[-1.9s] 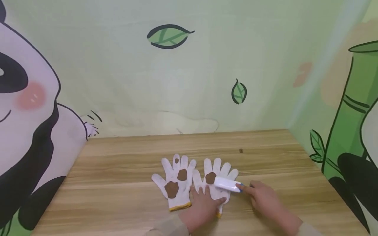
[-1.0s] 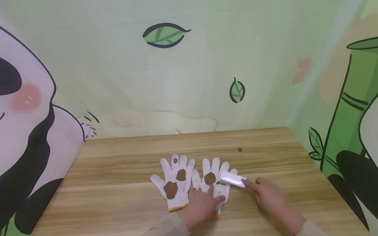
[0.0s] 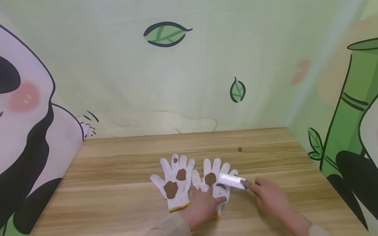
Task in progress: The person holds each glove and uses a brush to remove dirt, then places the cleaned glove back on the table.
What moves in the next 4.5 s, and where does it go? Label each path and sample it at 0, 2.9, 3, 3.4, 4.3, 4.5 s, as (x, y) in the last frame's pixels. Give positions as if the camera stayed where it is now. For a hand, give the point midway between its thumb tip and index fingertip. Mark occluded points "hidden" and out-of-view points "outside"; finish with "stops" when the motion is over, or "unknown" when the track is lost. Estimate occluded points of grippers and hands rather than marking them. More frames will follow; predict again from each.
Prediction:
white brush with blue handle: (234, 182) (254, 177) (245, 180) (263, 172) (246, 191) (235, 190)
right hand: (239, 182) (261, 181) (254, 181) (264, 177) (252, 190) (242, 190)

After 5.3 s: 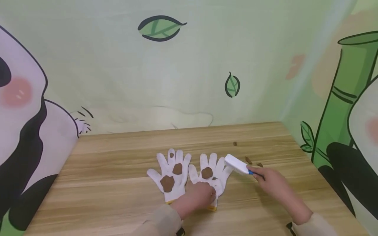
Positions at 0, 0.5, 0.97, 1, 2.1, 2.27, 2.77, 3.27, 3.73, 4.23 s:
white brush with blue handle: (239, 166) (228, 177) (227, 179) (229, 176) (229, 176) (225, 180) (227, 173) (229, 165) (230, 157) (220, 161)
left hand: (210, 188) (214, 188) (216, 190) (216, 190) (216, 184) (217, 185) (219, 186) (220, 186) (214, 188) (214, 192)
right hand: (240, 169) (236, 178) (234, 176) stops

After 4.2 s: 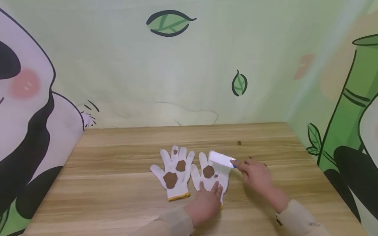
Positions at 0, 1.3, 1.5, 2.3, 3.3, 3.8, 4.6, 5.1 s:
white brush with blue handle: (224, 160) (222, 155) (216, 173) (214, 167) (215, 159) (217, 174) (214, 166) (221, 150)
right hand: (228, 164) (225, 160) (223, 167) (221, 164) (222, 159) (223, 168) (222, 165) (226, 156)

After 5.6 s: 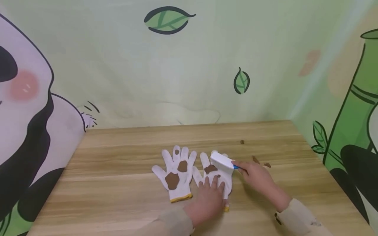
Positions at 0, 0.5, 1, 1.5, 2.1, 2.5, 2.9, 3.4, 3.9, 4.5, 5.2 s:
white brush with blue handle: (224, 161) (222, 168) (225, 157) (207, 162) (221, 160) (221, 170) (215, 172) (216, 170) (222, 169) (219, 171) (217, 173)
left hand: (221, 187) (222, 183) (223, 185) (223, 185) (215, 186) (215, 187) (216, 187) (215, 188) (209, 185) (212, 187) (212, 188)
right hand: (230, 162) (227, 166) (228, 159) (214, 161) (225, 162) (227, 168) (224, 170) (224, 169) (229, 170) (226, 171) (225, 171)

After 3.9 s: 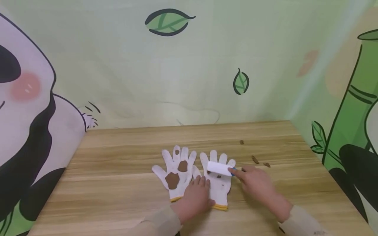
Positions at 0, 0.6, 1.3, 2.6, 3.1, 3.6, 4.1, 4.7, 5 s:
white brush with blue handle: (221, 169) (219, 170) (217, 172) (224, 175) (223, 177) (225, 180) (225, 180) (230, 174) (217, 176)
right hand: (229, 170) (226, 170) (224, 170) (230, 173) (228, 175) (231, 178) (231, 178) (234, 176) (226, 174)

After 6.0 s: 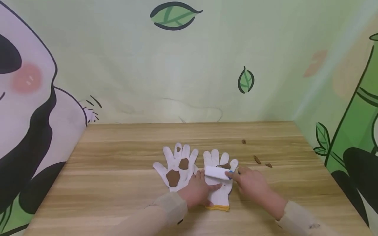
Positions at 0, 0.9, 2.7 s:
white brush with blue handle: (218, 171) (217, 171) (226, 158)

